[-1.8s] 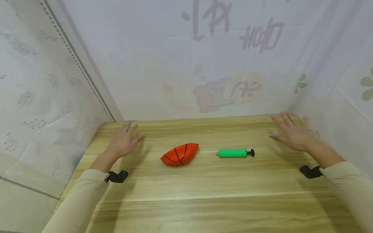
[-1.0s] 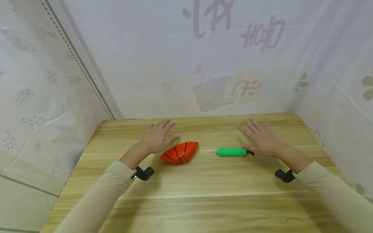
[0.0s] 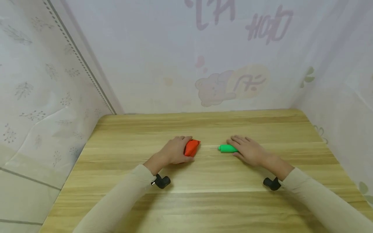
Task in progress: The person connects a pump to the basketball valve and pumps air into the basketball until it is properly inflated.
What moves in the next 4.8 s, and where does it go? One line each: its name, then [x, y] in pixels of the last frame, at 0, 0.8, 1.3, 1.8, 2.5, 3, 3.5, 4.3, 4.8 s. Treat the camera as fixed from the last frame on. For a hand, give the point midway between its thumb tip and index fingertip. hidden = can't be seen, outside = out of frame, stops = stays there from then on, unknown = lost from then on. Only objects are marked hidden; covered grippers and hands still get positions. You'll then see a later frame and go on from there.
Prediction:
green hand pump: [233, 149] [232, 146] [229, 145] [227, 144] [225, 146] [223, 148] [223, 149] [219, 151] [218, 149]
right hand: [227, 148] [226, 146] [224, 146] [221, 145] [218, 147] [216, 149] [216, 149] [211, 152] [210, 150]

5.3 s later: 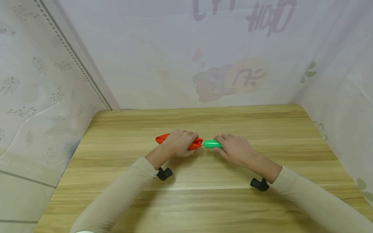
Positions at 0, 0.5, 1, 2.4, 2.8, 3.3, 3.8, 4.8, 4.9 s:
deflated orange basketball: [178, 141] [175, 133] [167, 126] [167, 130] [167, 132] [167, 132] [166, 135] [160, 136] [161, 136]
green hand pump: [218, 144] [214, 141] [206, 136] [201, 144] [202, 145] [202, 145] [200, 145] [195, 143] [195, 143]
left hand: [190, 147] [188, 136] [181, 129] [190, 138] [202, 146] [207, 150] [206, 151] [201, 149] [202, 149]
right hand: [210, 146] [212, 142] [216, 140] [212, 159] [212, 159] [211, 159] [212, 160] [232, 171] [233, 172]

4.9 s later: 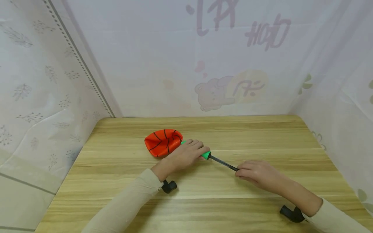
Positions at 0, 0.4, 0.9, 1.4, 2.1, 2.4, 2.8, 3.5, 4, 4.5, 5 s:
right hand: [234, 179] [231, 176] [220, 170] [215, 166] [237, 176] [238, 175] [225, 169] [215, 165] [227, 170] [237, 175] [226, 171]

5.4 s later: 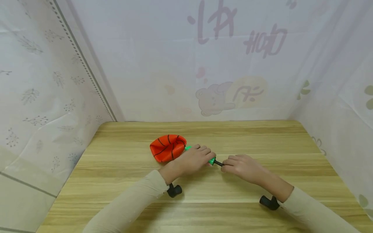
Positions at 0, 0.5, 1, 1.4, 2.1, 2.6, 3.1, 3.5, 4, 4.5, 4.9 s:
right hand: [219, 171] [220, 172] [236, 180] [233, 177] [217, 169] [226, 173] [238, 180] [228, 175] [216, 169] [228, 174] [237, 178]

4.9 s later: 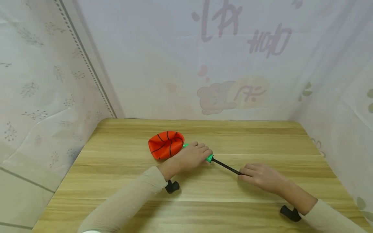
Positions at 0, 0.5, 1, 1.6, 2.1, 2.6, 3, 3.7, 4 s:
right hand: [237, 178] [223, 170] [217, 168] [236, 178] [229, 175] [216, 168] [221, 169] [235, 175] [228, 173]

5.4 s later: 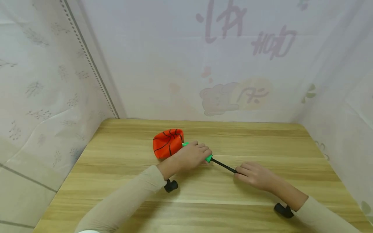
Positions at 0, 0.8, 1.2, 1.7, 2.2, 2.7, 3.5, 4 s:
right hand: [233, 176] [222, 170] [216, 167] [228, 174] [237, 177] [221, 169] [233, 175] [232, 175]

